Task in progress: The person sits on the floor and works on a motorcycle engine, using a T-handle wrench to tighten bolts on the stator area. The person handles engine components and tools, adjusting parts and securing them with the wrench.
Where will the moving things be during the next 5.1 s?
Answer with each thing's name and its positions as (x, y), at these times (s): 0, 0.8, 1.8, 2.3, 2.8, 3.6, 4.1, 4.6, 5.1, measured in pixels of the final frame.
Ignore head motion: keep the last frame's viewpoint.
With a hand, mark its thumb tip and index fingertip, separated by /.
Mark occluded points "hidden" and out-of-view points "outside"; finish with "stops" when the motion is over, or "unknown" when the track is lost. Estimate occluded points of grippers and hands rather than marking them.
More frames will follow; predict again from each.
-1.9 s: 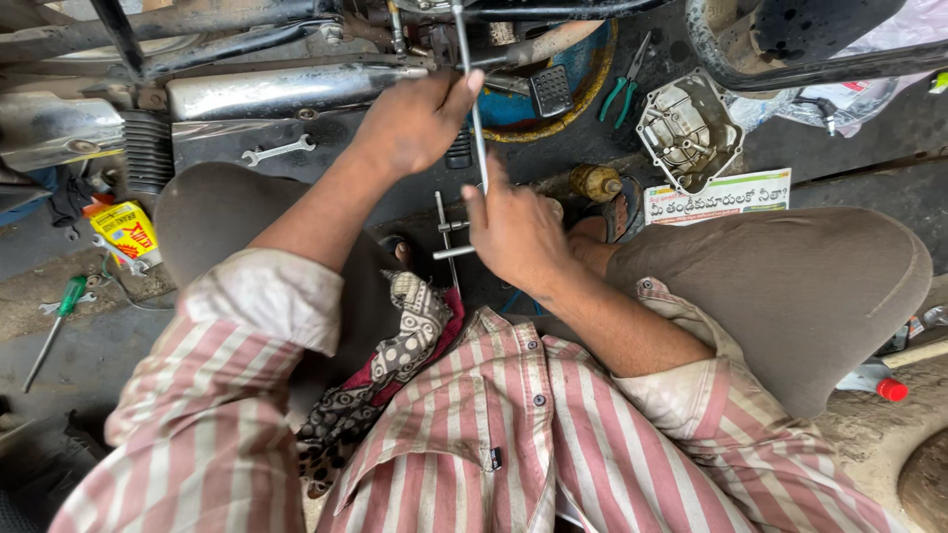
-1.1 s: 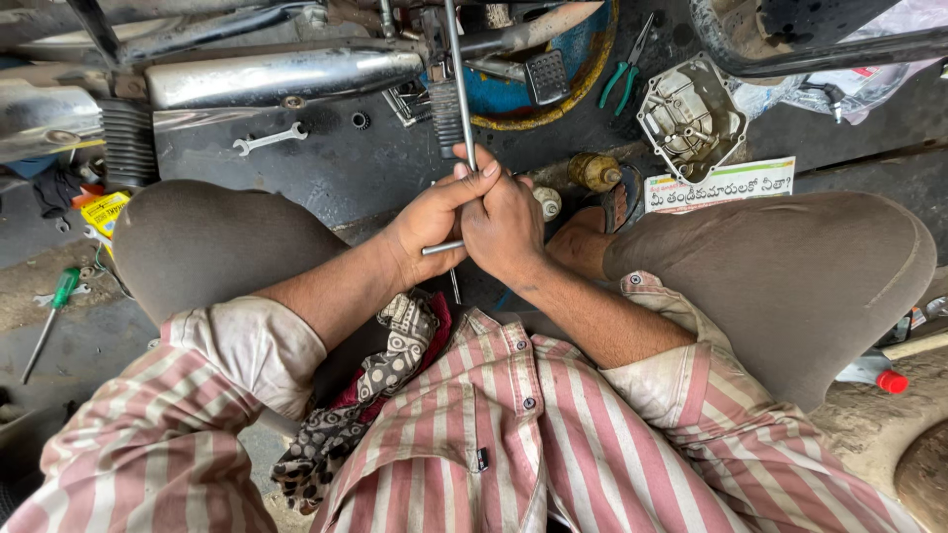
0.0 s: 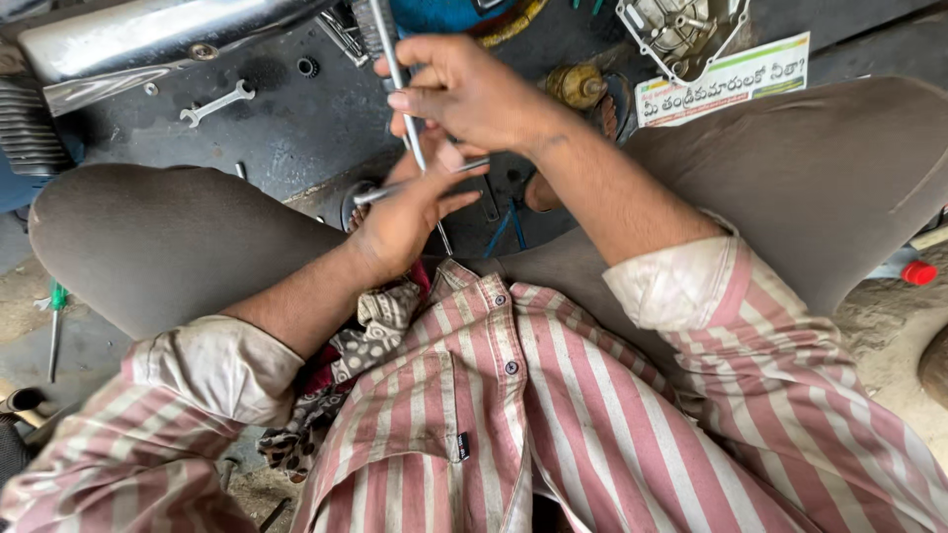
long steel T-handle wrench: (394, 71) (383, 67) (369, 42) (415, 46) (424, 59) (421, 60) (423, 59) (430, 55) (434, 60)
small round metal socket: (307, 67) (307, 67) (391, 69) (455, 72) hidden hidden hidden hidden hidden
left hand: (448, 161)/(460, 133) (449, 196)/(432, 203) (439, 167)/(444, 184) (487, 166)/(478, 173) (497, 172)/(483, 180) (495, 172)/(488, 171) (494, 172)/(478, 150) (507, 181)/(440, 115) (506, 225)/(432, 89)
right hand: (400, 99)/(382, 71) (376, 151)/(350, 137) (378, 180)/(370, 174) (494, 85)/(488, 69) unknown

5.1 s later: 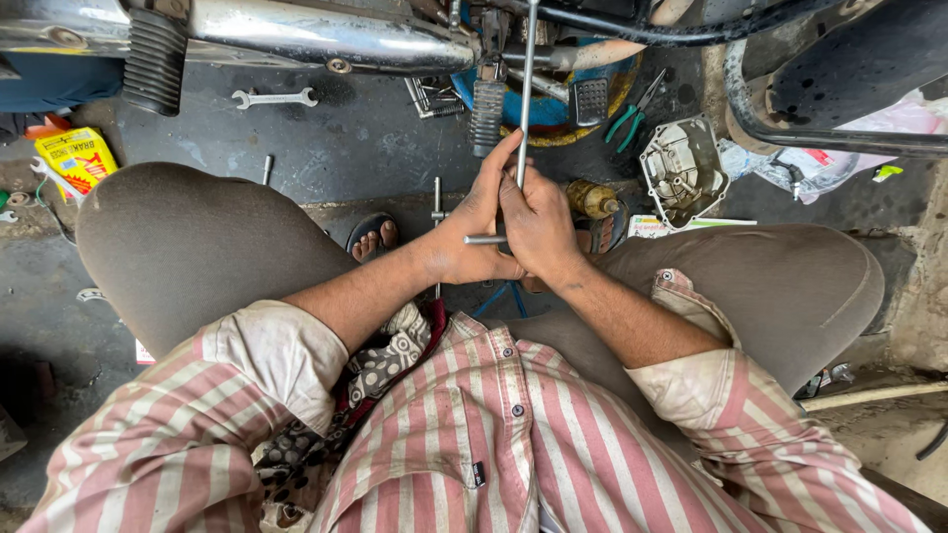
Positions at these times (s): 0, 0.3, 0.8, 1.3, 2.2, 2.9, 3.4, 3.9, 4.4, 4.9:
long steel T-handle wrench: (526, 113) (524, 113) (521, 118) (522, 118) (519, 112) (512, 107) (507, 110) (510, 109) (506, 106) (501, 118)
left hand: (534, 273)/(520, 134) (524, 263)/(526, 140) (526, 262)/(500, 132) (519, 246)/(506, 136) (491, 217)/(488, 161) (487, 167)/(489, 167) (460, 148)/(468, 152) (412, 124)/(422, 169) (434, 129)/(435, 162) (432, 150)/(430, 176)
right hand: (506, 180)/(499, 192) (509, 182)/(498, 198) (501, 169)/(500, 200) (506, 166)/(506, 202) (503, 163)/(499, 187) (497, 159)/(493, 182) (482, 169)/(497, 179) (489, 176)/(493, 174) (488, 173)/(491, 172) (486, 194)/(492, 185)

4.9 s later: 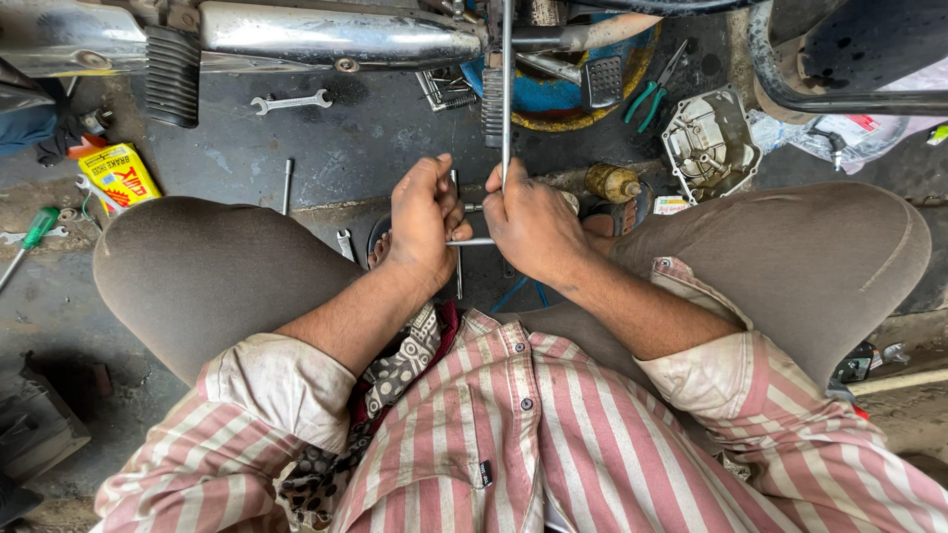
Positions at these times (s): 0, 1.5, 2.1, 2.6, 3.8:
left hand: (437, 153)/(436, 179) (437, 145)/(432, 176) (553, 226)/(524, 232) (589, 220)/(550, 230) (436, 139)/(440, 167)
right hand: (495, 194)/(500, 184) (483, 184)/(480, 176) (486, 180)/(478, 177) (480, 151)/(482, 179) (473, 157)/(486, 170)

